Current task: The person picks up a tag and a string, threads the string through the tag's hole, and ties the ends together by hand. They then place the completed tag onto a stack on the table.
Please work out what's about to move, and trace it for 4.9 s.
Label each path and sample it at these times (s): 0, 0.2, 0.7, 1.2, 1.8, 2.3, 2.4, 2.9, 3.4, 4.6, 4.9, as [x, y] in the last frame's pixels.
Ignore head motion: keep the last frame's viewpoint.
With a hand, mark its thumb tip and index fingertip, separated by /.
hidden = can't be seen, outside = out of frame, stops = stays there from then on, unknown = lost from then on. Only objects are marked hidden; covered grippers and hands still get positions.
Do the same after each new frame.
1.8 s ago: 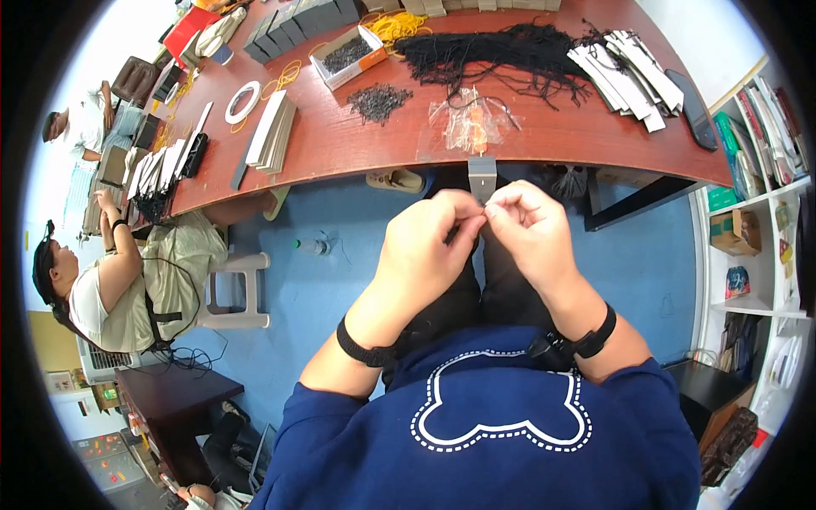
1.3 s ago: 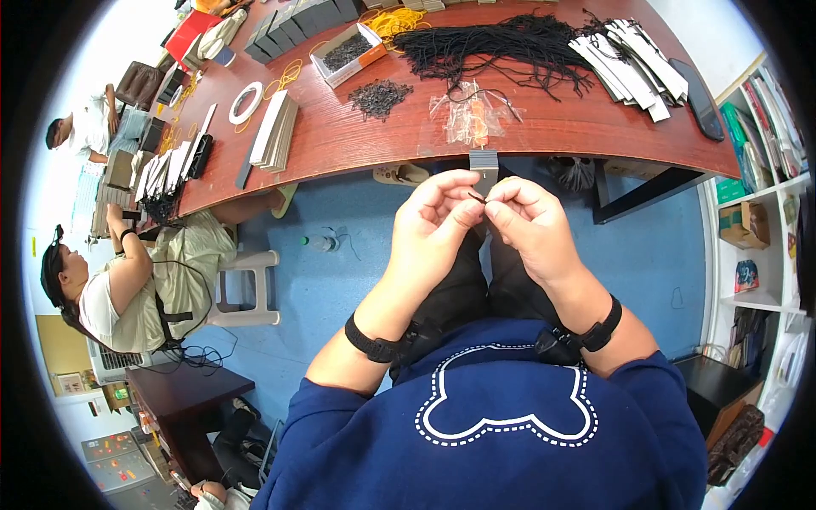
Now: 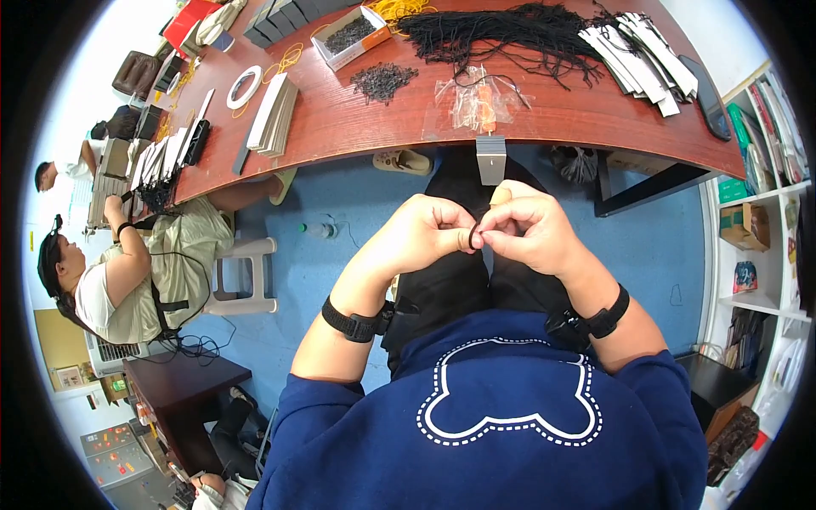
black string: [473, 235] [467, 240] [480, 220] [484, 224] [490, 211] [485, 226] [485, 224] [488, 228] [484, 212] [485, 231] [485, 216]
left hand: [478, 241]/[476, 243] [477, 246]/[471, 248] [473, 223]/[469, 223] [479, 225]/[475, 225] [482, 217]/[478, 213] [474, 228]/[475, 220] [475, 229]/[474, 222] [479, 218]/[476, 219] [470, 210]/[468, 206] [474, 230]/[477, 218] [475, 212]/[477, 215]
right hand: [485, 243]/[478, 234] [482, 243]/[477, 238] [491, 220]/[491, 217] [497, 227]/[495, 219] [494, 214]/[502, 217] [489, 228]/[491, 227] [489, 229]/[490, 228] [495, 224]/[496, 220] [496, 213]/[495, 211] [490, 225]/[486, 221] [519, 198]/[503, 204]

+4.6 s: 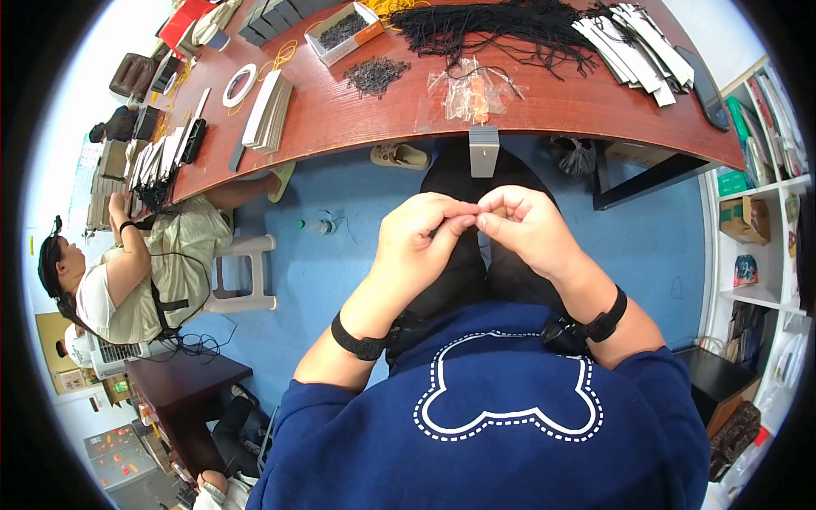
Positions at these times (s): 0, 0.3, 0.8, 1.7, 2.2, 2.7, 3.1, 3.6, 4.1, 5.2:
black string: [478, 222] [478, 207] [484, 157] [491, 169] [498, 189] [507, 196] [496, 214] [487, 211] [476, 216] hidden
grey paper tag: [483, 161] [483, 161] [483, 161] [480, 164] [485, 172] [490, 181] [493, 202] [485, 208] [474, 206] [484, 222]
left hand: [467, 220]/[470, 209] [469, 203]/[471, 206] [482, 213]/[484, 216] [471, 183]/[468, 155] [482, 183]/[487, 176] [488, 195]/[489, 176] [487, 211]/[486, 204] [476, 206]/[473, 205] [459, 197]/[460, 198] [476, 215]/[482, 217]
right hand: [482, 216]/[479, 211] [511, 187]/[496, 195] [502, 170]/[491, 165] [494, 182]/[498, 152] [502, 183]/[502, 193] [511, 181]/[511, 190] [498, 203]/[500, 212] [495, 208]/[502, 215] [486, 228]/[488, 239] [498, 240]/[507, 250]

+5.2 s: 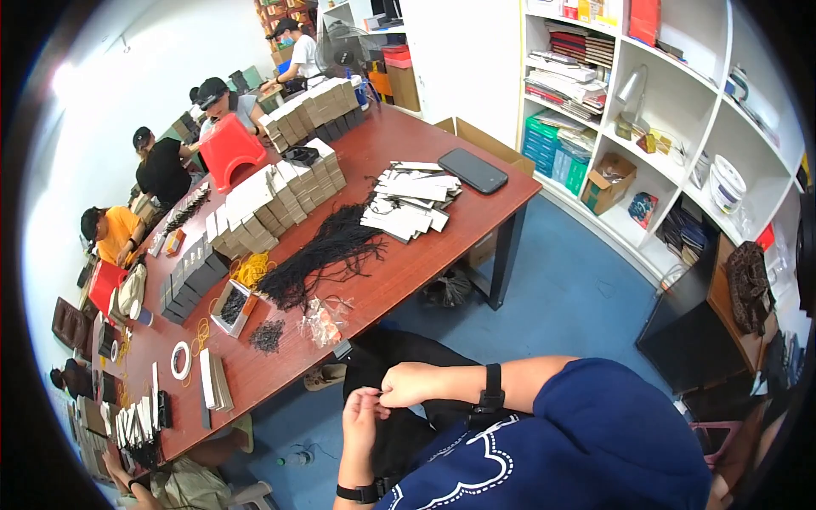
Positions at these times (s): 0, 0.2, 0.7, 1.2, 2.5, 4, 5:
grey paper tag: [376, 394] [378, 392] [376, 391] [375, 392] [340, 389] hidden hidden
left hand: [369, 393]/[375, 392] [382, 397]/[382, 392] [388, 410]/[391, 410] [386, 412]/[387, 415] [374, 389]/[363, 365] [361, 395]/[349, 384] [391, 419]/[390, 410]
right hand: [388, 399]/[401, 400] [389, 402]/[402, 399] [393, 401]/[404, 397] [394, 401]/[406, 398] [395, 388]/[407, 393] [381, 375]/[405, 411] [370, 386]/[396, 416]

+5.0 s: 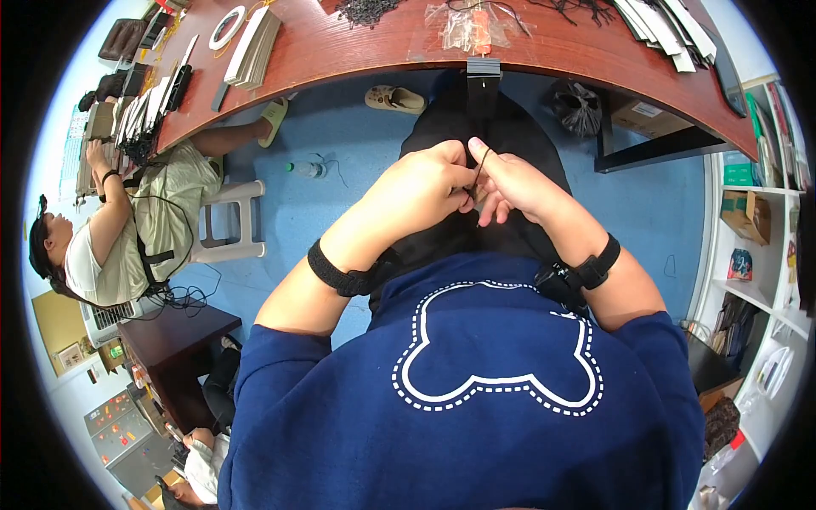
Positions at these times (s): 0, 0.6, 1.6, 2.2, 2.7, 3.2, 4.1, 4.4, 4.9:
black string: [479, 175] [456, 179] hidden hidden hidden hidden hidden hidden hidden
light grey paper tag: hidden hidden hidden hidden [249, 21] [484, 122] [484, 98] [484, 90] [484, 90]
black string: [498, 5] [498, 5] [498, 5] [498, 5] [498, 5] [498, 5] [521, 59] [478, 37] [411, 59]
left hand: [465, 199]/[473, 187] [445, 152]/[447, 154] [240, 38]/[227, 44] [252, 41]/[235, 33] [239, 42]/[227, 31] [476, 122]/[473, 120] [491, 9]/[523, 25] outside [312, 31]/[322, 31]
right hand: [474, 138]/[468, 197] [460, 200]/[473, 216] outside [654, 14]/outside [647, 63]/[646, 45] [498, 104]/[499, 103] [552, 71]/[562, 74] [667, 98]/[648, 108] [624, 116]/[619, 121]

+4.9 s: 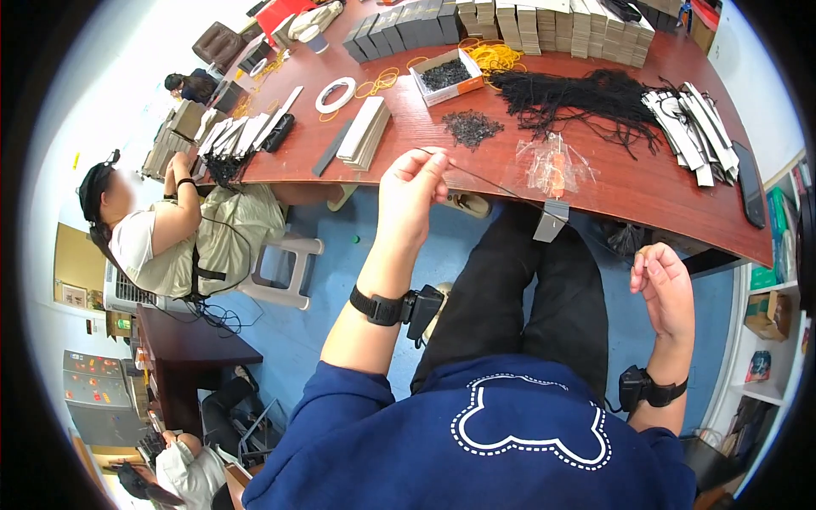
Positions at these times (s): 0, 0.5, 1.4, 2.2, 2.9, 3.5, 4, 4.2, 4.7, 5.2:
black string: [497, 186] [538, 244] [532, 248] [533, 270] [553, 249] [550, 247] [542, 254] [539, 254] [527, 240] [527, 252]
small black fastener: hidden hidden hidden hidden [553, 243] [551, 245] [546, 247] [546, 246] [531, 239] [527, 247]
left hand: [434, 152]/[441, 154] [534, 253]/[542, 243] [530, 247]/[541, 236] [454, 140]/[445, 138] [546, 251]/[541, 242] [542, 256]/[533, 252] [542, 247]/[540, 249] [540, 244]/[541, 246] [532, 248]/[535, 248] [527, 254]/[525, 254]
right hand: [651, 261]/[648, 263] [550, 244]/[567, 237] [545, 250]/[536, 256] [542, 260]/[544, 260] [561, 252]/[567, 259] [556, 249]/[561, 254] [550, 259]/[552, 257] [548, 259]/[550, 258] [547, 255]/[538, 261] [538, 275]/[539, 279]

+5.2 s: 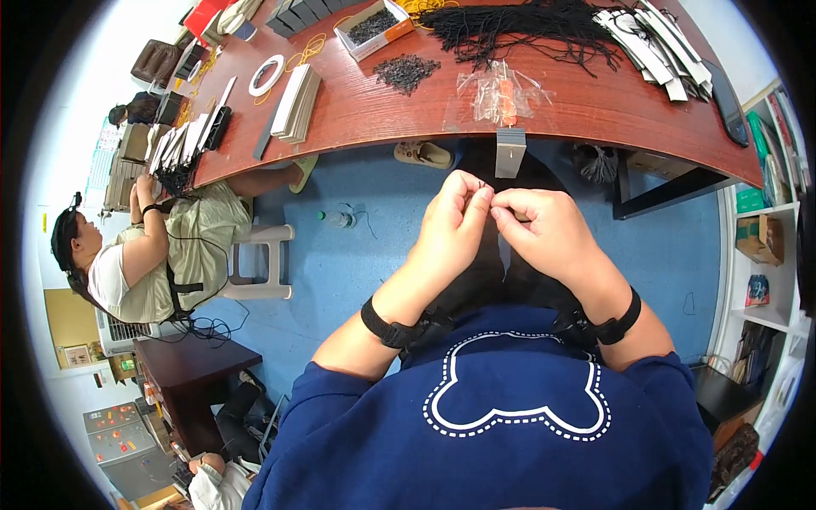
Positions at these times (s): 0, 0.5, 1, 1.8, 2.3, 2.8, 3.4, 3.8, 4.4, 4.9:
black string: [490, 193] [499, 224] [493, 225] [497, 218] [502, 209] [503, 205] [501, 214] [506, 221] [496, 217] [504, 224]
left hand: [486, 193]/[483, 194] [498, 230]/[501, 232] [500, 226]/[496, 231] [496, 218]/[498, 220] [496, 215]/[493, 213] [490, 204]/[491, 203] [494, 213]/[491, 207] [497, 205]/[492, 201] [487, 197]/[500, 196] [488, 219]/[489, 217]
right hand: [501, 213]/[503, 218] [511, 208]/[510, 209] [506, 224]/[503, 217] [510, 221]/[514, 213] [511, 217]/[508, 206] [509, 206]/[515, 207] [509, 214]/[507, 213] [516, 216]/[517, 206] [506, 222]/[504, 218] [523, 233]/[522, 234]

